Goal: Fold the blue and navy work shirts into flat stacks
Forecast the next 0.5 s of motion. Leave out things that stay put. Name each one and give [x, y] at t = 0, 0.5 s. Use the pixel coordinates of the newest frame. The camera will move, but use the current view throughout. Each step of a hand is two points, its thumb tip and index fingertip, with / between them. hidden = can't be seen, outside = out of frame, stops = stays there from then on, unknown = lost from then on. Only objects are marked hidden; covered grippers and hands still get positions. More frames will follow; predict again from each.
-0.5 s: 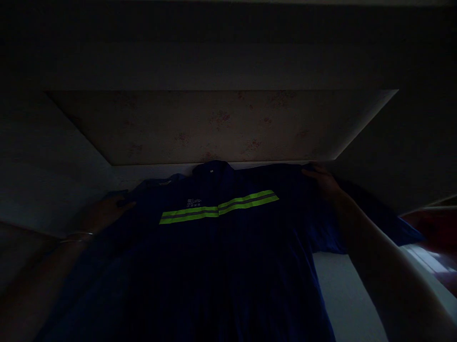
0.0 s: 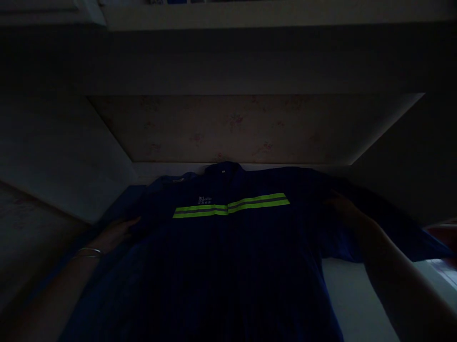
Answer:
right hand: [322, 200]/[324, 188] [293, 198]/[286, 182]

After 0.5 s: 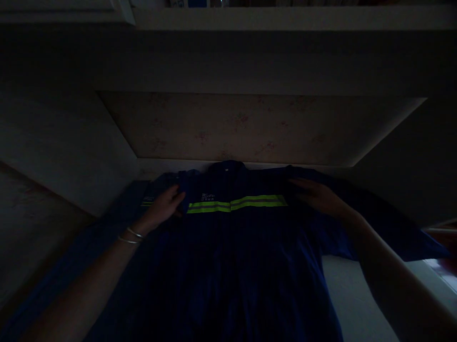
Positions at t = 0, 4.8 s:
navy work shirt with wide reflective stripe: [234, 256] [237, 238]
left hand: [192, 196]/[190, 189] [160, 237]/[159, 234]
right hand: [295, 197]/[288, 182] [291, 210]/[295, 214]

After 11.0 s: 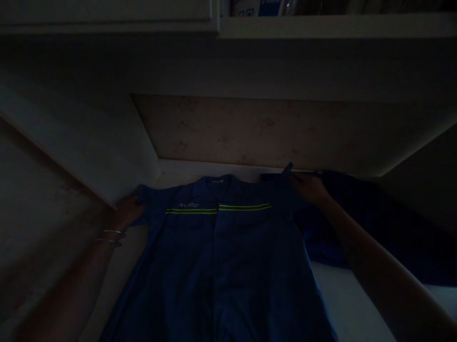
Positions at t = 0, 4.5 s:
blue work shirt with thin stripes: [216, 271] [351, 223]
right hand: [290, 179]/[289, 177] [320, 267]/[309, 258]

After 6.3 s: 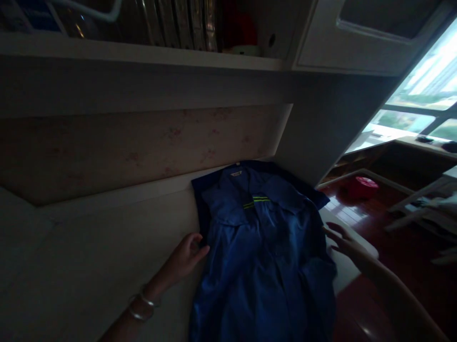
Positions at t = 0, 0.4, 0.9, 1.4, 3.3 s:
blue work shirt with thin stripes: [264, 261] [261, 270] [146, 332] outside [102, 298]
left hand: [208, 247]/[205, 242] [214, 243]/[214, 244] unknown
right hand: [324, 230]/[324, 226] [288, 206]/[299, 196] [211, 205]/[213, 204] [197, 218]/[199, 202] [228, 194]/[229, 194]

